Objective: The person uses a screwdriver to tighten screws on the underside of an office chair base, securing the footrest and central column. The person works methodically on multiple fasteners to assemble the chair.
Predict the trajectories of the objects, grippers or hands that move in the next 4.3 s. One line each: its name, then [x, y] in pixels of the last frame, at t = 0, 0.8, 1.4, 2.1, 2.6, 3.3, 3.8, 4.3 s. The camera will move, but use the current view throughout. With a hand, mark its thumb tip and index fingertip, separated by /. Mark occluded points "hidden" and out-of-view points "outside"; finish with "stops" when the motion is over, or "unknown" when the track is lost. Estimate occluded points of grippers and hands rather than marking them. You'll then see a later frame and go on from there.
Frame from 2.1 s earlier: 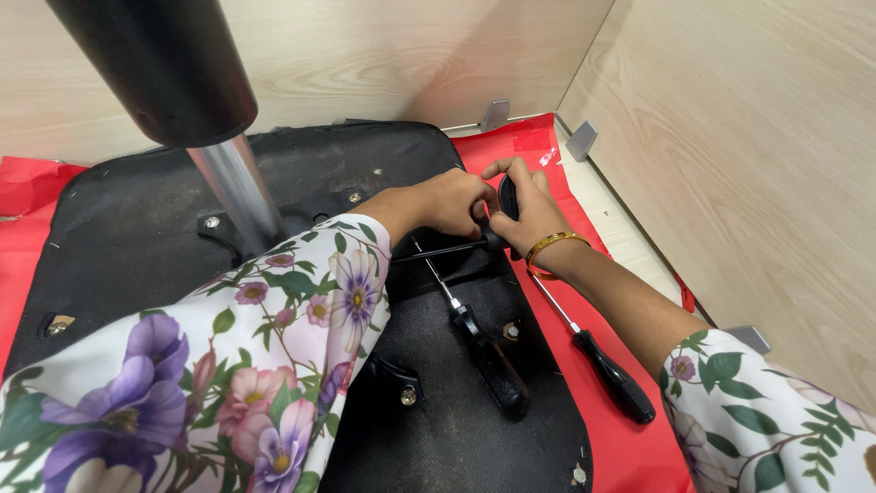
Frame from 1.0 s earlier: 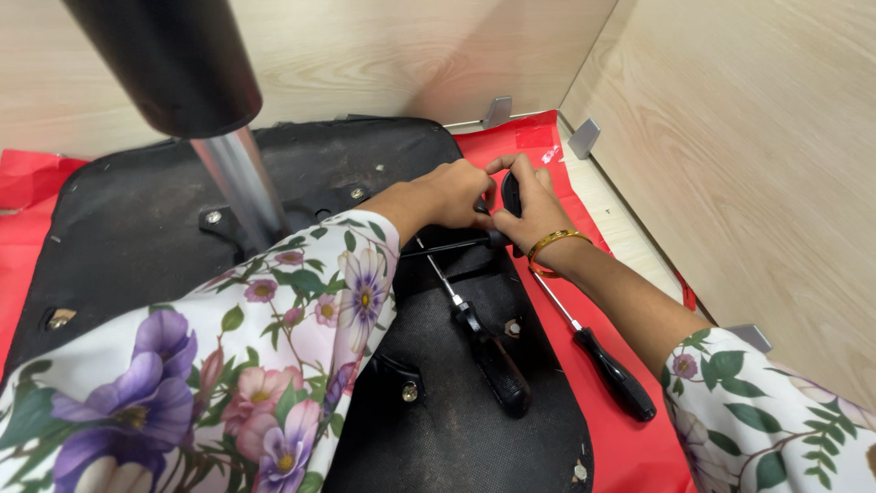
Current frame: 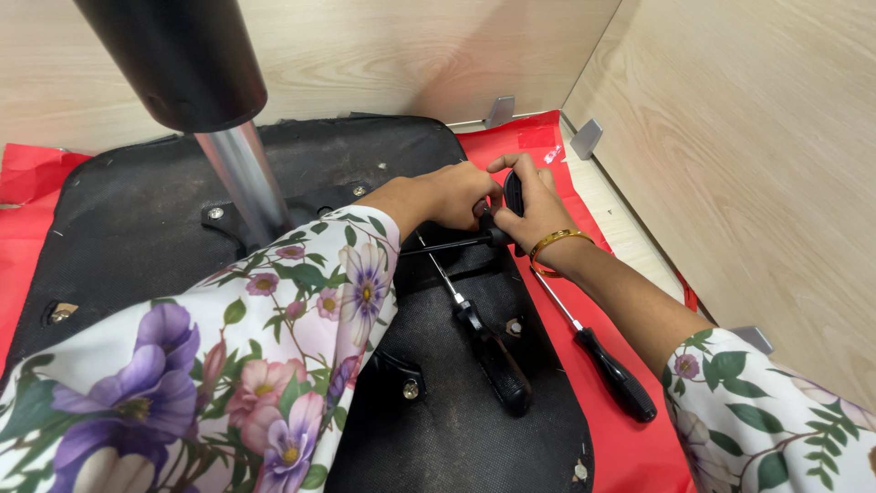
left hand: [474, 226]/[489, 210] [477, 229]/[485, 203] [474, 227]/[492, 205] [471, 228]/[492, 209] [420, 192]/[426, 186] [430, 201]/[432, 188] stops
right hand: [500, 217]/[497, 169] [503, 218]/[496, 165] [500, 218]/[493, 167] [501, 216]/[496, 167] [486, 209]/[483, 205] [473, 222]/[489, 210] [480, 213]/[486, 214] [481, 214]/[480, 213]

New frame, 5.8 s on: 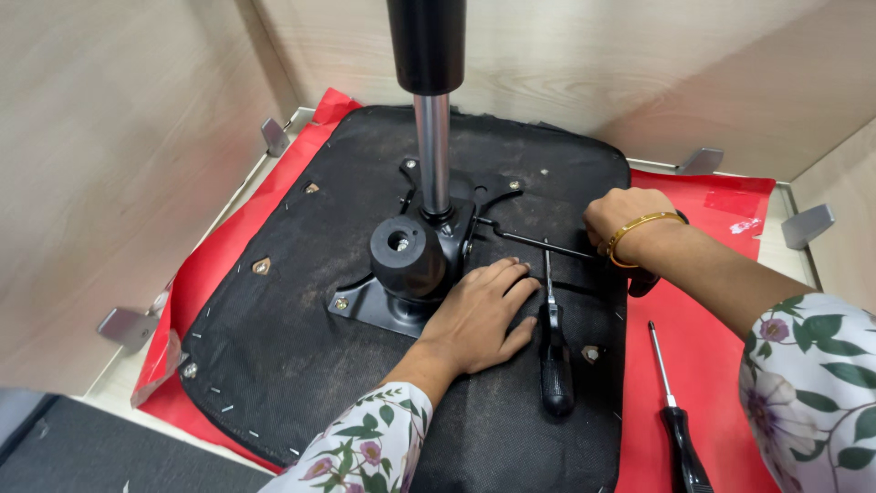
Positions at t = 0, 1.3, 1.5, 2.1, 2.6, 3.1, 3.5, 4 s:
left hand: [533, 322]/[534, 279] [533, 318]/[532, 283] [531, 316]/[529, 283] [530, 312]/[529, 290] [524, 311]/[525, 292] stops
right hand: [608, 245]/[607, 247] [614, 231]/[611, 230] stops

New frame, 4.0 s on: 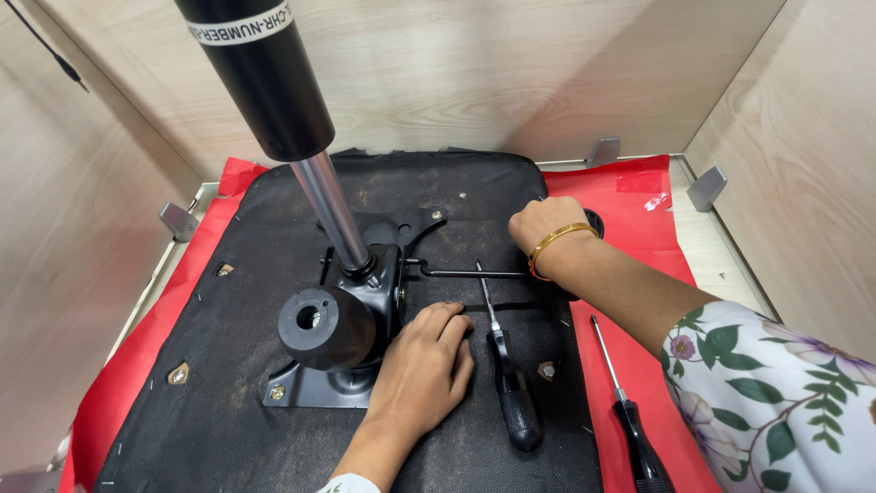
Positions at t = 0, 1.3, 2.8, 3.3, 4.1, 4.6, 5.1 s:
black-handled screwdriver: [506, 370] [506, 370] [506, 370] [506, 370] [506, 370] [546, 376] [607, 400]
left hand: [466, 345]/[463, 324] [463, 345]/[462, 324] [463, 348]/[462, 320] [460, 346]/[460, 319] [474, 343]/[475, 315] [529, 379]/[519, 338] [554, 372]/[538, 367]
right hand: [540, 238]/[536, 236] [537, 235]/[531, 236] [539, 258]/[533, 254] [523, 248]/[529, 244] [479, 423]/[486, 343] [544, 425]/[544, 358] [601, 435]/[610, 378]

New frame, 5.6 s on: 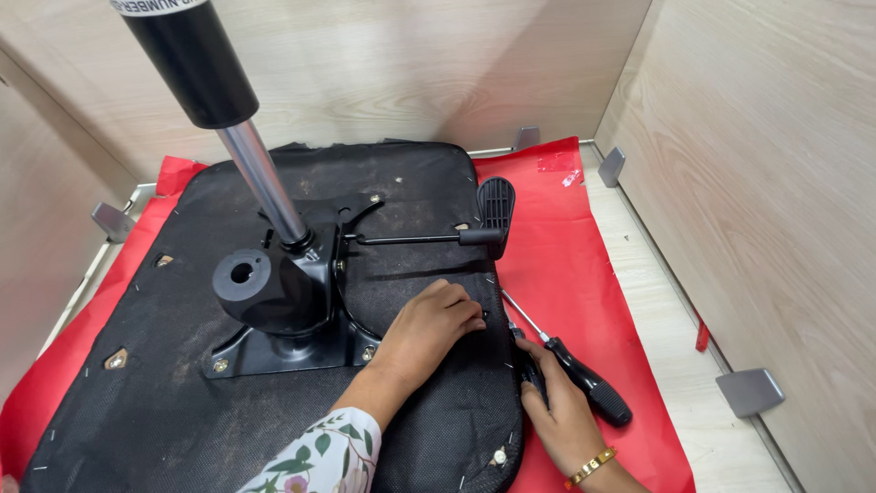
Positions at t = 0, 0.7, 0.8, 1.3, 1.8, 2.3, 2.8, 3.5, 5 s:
black-handled screwdriver: [527, 359] [543, 351] [537, 354] [491, 354] [467, 327] [442, 315] [356, 288] [343, 277] [336, 296]
left hand: [483, 325]/[475, 316] [510, 458]/[522, 391] [506, 467]/[519, 412] [501, 452]/[491, 436] [382, 364]/[362, 344] [385, 362]/[370, 347] stops
right hand: [527, 385]/[525, 342] [544, 364]/[544, 340] [534, 370]/[535, 343] [490, 380]/[500, 335] [466, 344]/[496, 306] [438, 329]/[477, 295] [307, 244]/[356, 209] [290, 262]/[328, 217] [264, 276]/[305, 282]

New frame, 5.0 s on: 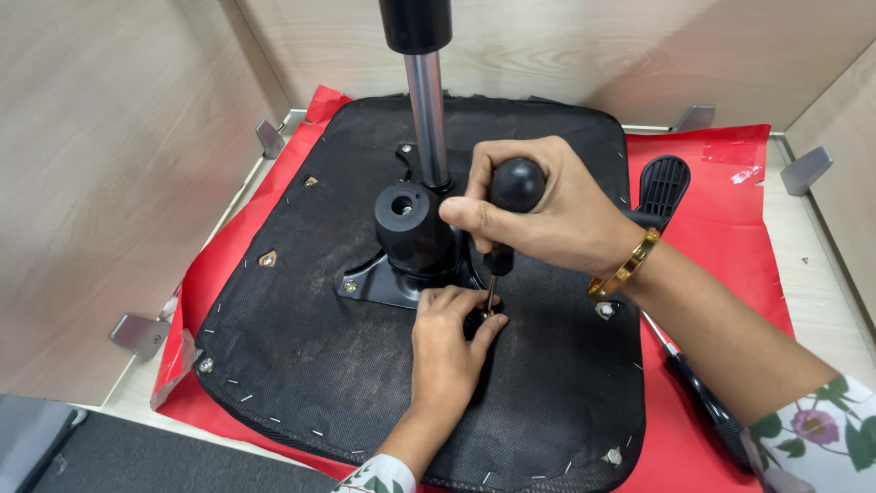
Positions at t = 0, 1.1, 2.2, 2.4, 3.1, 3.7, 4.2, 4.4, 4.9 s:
black-handled screwdriver: [504, 244] [481, 259] [533, 226] [513, 228] [485, 243] [478, 237] [484, 246] [483, 237] [476, 233]
left hand: [503, 318]/[491, 301] [504, 319]/[490, 306] [507, 302]/[501, 277] [504, 298]/[500, 278] [529, 264]/[511, 241] [522, 233]/[516, 249] [512, 234]/[512, 270] [516, 236]/[510, 261] [517, 228]/[505, 216]
right hand: [442, 207]/[475, 222] [424, 156]/[454, 230] [553, 98]/[556, 164] [516, 111]/[521, 176] [440, 141]/[463, 205] [428, 141]/[446, 222] [421, 149]/[453, 227] [430, 137]/[456, 213] [428, 135]/[412, 187]

